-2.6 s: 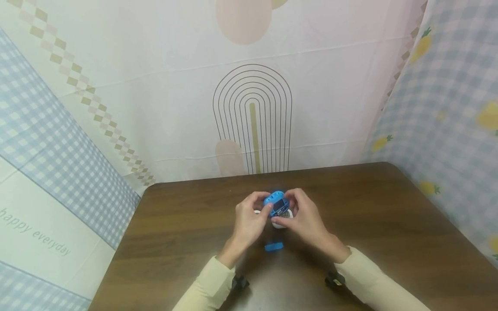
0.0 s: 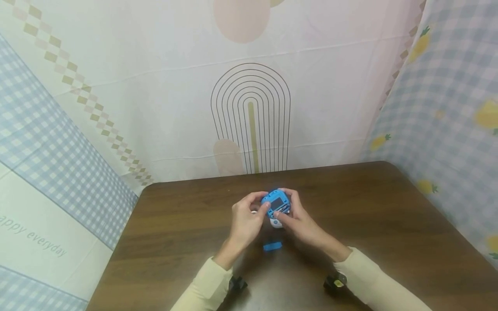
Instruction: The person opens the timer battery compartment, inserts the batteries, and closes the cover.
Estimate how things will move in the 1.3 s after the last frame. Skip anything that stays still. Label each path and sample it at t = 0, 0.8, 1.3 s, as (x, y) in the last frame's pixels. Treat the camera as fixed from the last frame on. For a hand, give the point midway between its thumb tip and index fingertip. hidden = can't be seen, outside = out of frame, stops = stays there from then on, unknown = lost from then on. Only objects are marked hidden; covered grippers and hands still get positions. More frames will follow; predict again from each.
right hand: (278, 201) (273, 224) (276, 246)

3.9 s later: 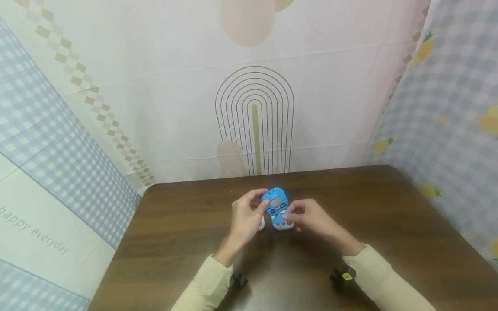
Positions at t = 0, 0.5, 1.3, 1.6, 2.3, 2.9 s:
right hand: (286, 217) (287, 212) (285, 206) stops

